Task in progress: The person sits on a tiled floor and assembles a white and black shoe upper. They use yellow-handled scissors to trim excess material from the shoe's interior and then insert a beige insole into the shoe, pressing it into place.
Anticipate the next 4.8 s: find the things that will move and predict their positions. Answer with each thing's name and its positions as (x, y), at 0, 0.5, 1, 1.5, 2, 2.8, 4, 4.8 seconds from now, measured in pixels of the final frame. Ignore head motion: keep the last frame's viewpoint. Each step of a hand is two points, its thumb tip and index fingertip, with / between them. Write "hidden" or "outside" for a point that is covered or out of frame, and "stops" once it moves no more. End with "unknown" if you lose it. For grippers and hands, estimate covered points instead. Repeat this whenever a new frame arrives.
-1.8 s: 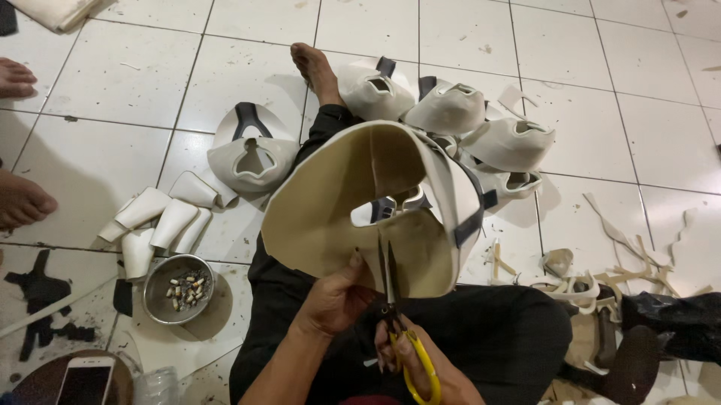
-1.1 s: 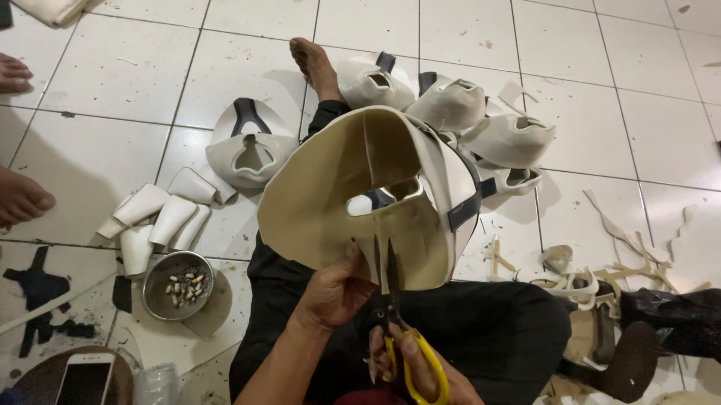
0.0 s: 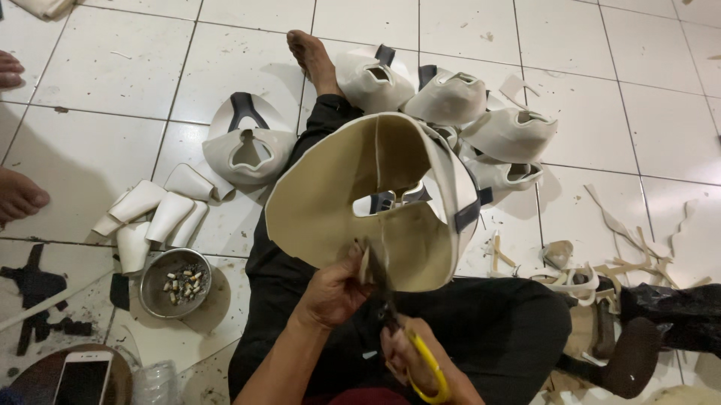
yellow-handled scissors: (393, 321) (473, 263) (465, 246) stops
white and black shoe upper: (371, 202) (336, 196) (364, 214) (465, 258) (459, 268) (445, 265) (442, 261) (457, 284)
left hand: (359, 252)/(373, 253) (333, 248)/(348, 244) (375, 271)/(363, 255) (420, 308)/(424, 284) (430, 301)/(428, 299) (418, 286)/(414, 291) (409, 278)/(391, 298) (434, 345)/(395, 348)
right hand: (387, 337)/(393, 360) (463, 253)/(446, 265) (427, 323)/(442, 265) (472, 287)/(476, 255) (445, 294)/(449, 272) (418, 307)/(425, 286) (427, 294)/(442, 269) (465, 277)/(465, 261)

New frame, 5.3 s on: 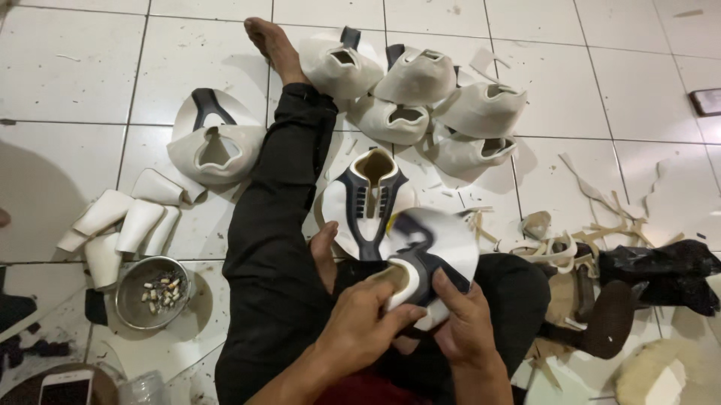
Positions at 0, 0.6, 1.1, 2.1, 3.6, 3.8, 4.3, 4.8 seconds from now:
white and black shoe upper: (430, 264) (434, 297) (395, 291) (358, 265) (360, 165) (357, 171) (357, 183) (362, 189)
white and black shoe upper: (367, 200) (367, 200) (367, 200) (367, 200) (367, 200) (367, 200) (367, 200) (297, 164)
left hand: (422, 316)/(383, 324) (441, 352)/(415, 339) (410, 279)/(397, 266) (341, 264)/(352, 254) (358, 237)/(333, 217) (345, 240)/(330, 215) (347, 237)/(327, 219) (353, 237)/(324, 216)
right hand: (439, 278)/(431, 265) (471, 283)/(464, 270) (433, 305)/(427, 268) (439, 246)/(441, 237) (357, 140)/(365, 134) (353, 146)/(361, 144) (358, 158)/(365, 168) (346, 183)/(366, 175)

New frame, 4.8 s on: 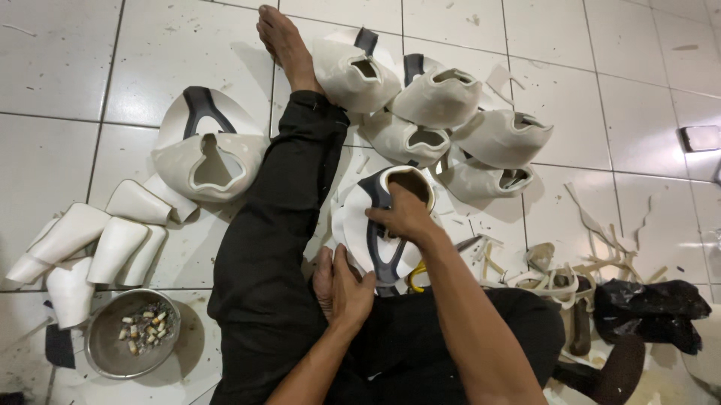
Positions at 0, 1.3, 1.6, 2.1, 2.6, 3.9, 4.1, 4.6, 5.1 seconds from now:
white and black shoe upper: (380, 223) (368, 281) (370, 279) (457, 268) (612, 184) (558, 215) stops
white and black shoe upper: (340, 228) (324, 262) (326, 261) (416, 233) hidden hidden hidden hidden hidden
white and black shoe upper with beige lining: (502, 136) (502, 136) (502, 136) (502, 136) (502, 136) (518, 127) (550, 114) (436, 232) (373, 287)
left hand: (370, 277)/(336, 249) (389, 352)/(383, 307) (373, 320)/(373, 290) (358, 299)/(363, 291) (375, 301)/(378, 297) (380, 296)/(381, 294) (378, 294)/(378, 294) (386, 317)/(395, 278) (379, 334)/(383, 314)
right hand: (368, 220)/(386, 209) (406, 323)/(401, 278) (394, 331)/(398, 285) (500, 330)/(511, 299) (622, 243)/(629, 225) (548, 145)/(571, 134) (583, 136)/(605, 136) (483, 298)/(504, 263) (419, 368)/(427, 344)

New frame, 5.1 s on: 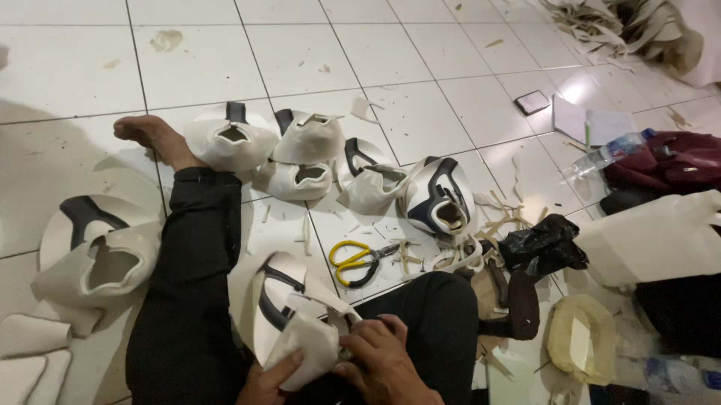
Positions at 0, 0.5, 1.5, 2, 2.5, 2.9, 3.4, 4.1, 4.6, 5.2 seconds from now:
white and black shoe upper with beige lining: (295, 321) (295, 329) (294, 327) (301, 342) (316, 341) (324, 345) (320, 341) (309, 312) (297, 313) (297, 310)
left hand: (299, 359)/(304, 341) (298, 351)/(296, 331) (289, 344)/(295, 326) (292, 342)/(296, 320) (315, 331)/(316, 311) (319, 350)/(320, 325) (299, 344)/(278, 304) (318, 359)/(323, 348) (279, 337)/(291, 323) (294, 341)/(300, 319)
right hand: (335, 373)/(340, 349) (327, 354)/(323, 347) (343, 365)/(336, 336) (351, 355)/(339, 337) (341, 345)/(352, 335) (343, 327)/(337, 324) (350, 331)/(344, 323) (354, 331)/(343, 317) (341, 352)/(332, 343) (335, 362)/(335, 349)

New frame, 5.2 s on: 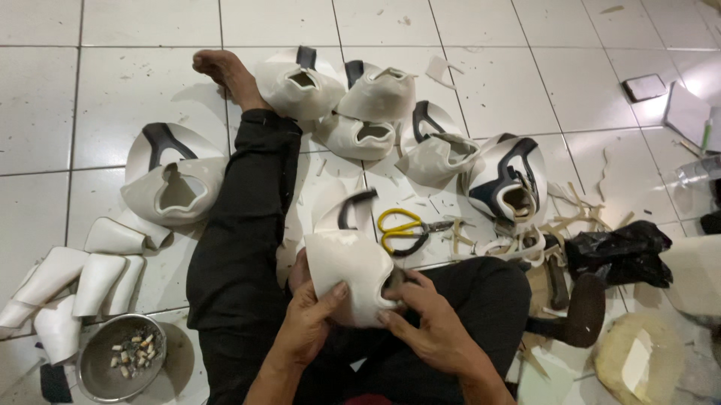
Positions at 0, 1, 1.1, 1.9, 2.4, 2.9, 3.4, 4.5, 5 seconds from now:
white and black shoe upper with beige lining: (349, 264) (366, 255) (369, 258) (386, 273) (409, 281) (406, 284) (399, 275) stops
left hand: (344, 293)/(350, 273) (365, 318)/(374, 308) (368, 322)/(375, 315) (340, 284)/(309, 253) (208, 73)/(184, 64) (388, 312)/(393, 302) (415, 337)/(401, 306) (417, 313)/(401, 297) (362, 283)/(364, 288)
right hand: (382, 323)/(384, 311) (401, 291)/(397, 305) (399, 290)/(398, 306) (393, 324)/(454, 271) (460, 278)/(465, 256) (455, 289)/(455, 268) (425, 299)/(406, 289) (418, 294)/(410, 310) (393, 300)/(379, 290)

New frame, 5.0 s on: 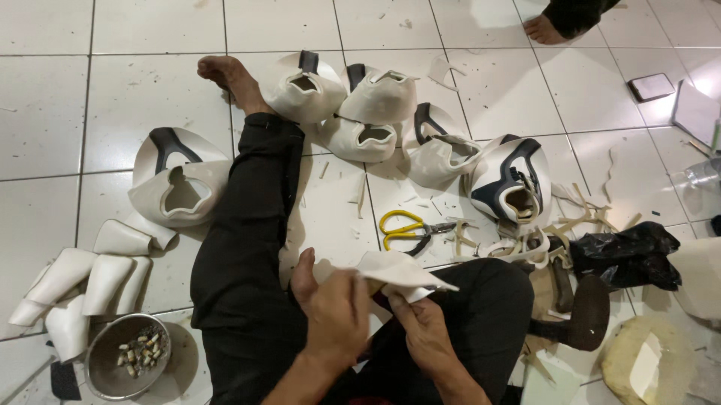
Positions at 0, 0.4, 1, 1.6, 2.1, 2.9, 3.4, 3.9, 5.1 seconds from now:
white and black shoe upper with beige lining: (394, 279) (377, 301) (383, 285) (391, 294) (378, 293) (392, 301) (394, 296) (399, 300) (375, 317)
left hand: (359, 284)/(361, 289) (328, 255)/(339, 261) (369, 281)/(370, 281) (377, 277)/(379, 286) (364, 262)/(363, 263) (365, 270)/(369, 284) (373, 276)/(374, 275) (376, 297)/(373, 279) (376, 277)/(375, 270)
right hand: (392, 301)/(379, 291) (418, 319)/(399, 298) (397, 318)/(388, 291) (403, 333)/(390, 297) (412, 322)/(390, 291) (400, 338)/(388, 307) (405, 333)/(391, 299) (435, 326)/(415, 291) (403, 330)/(391, 307)

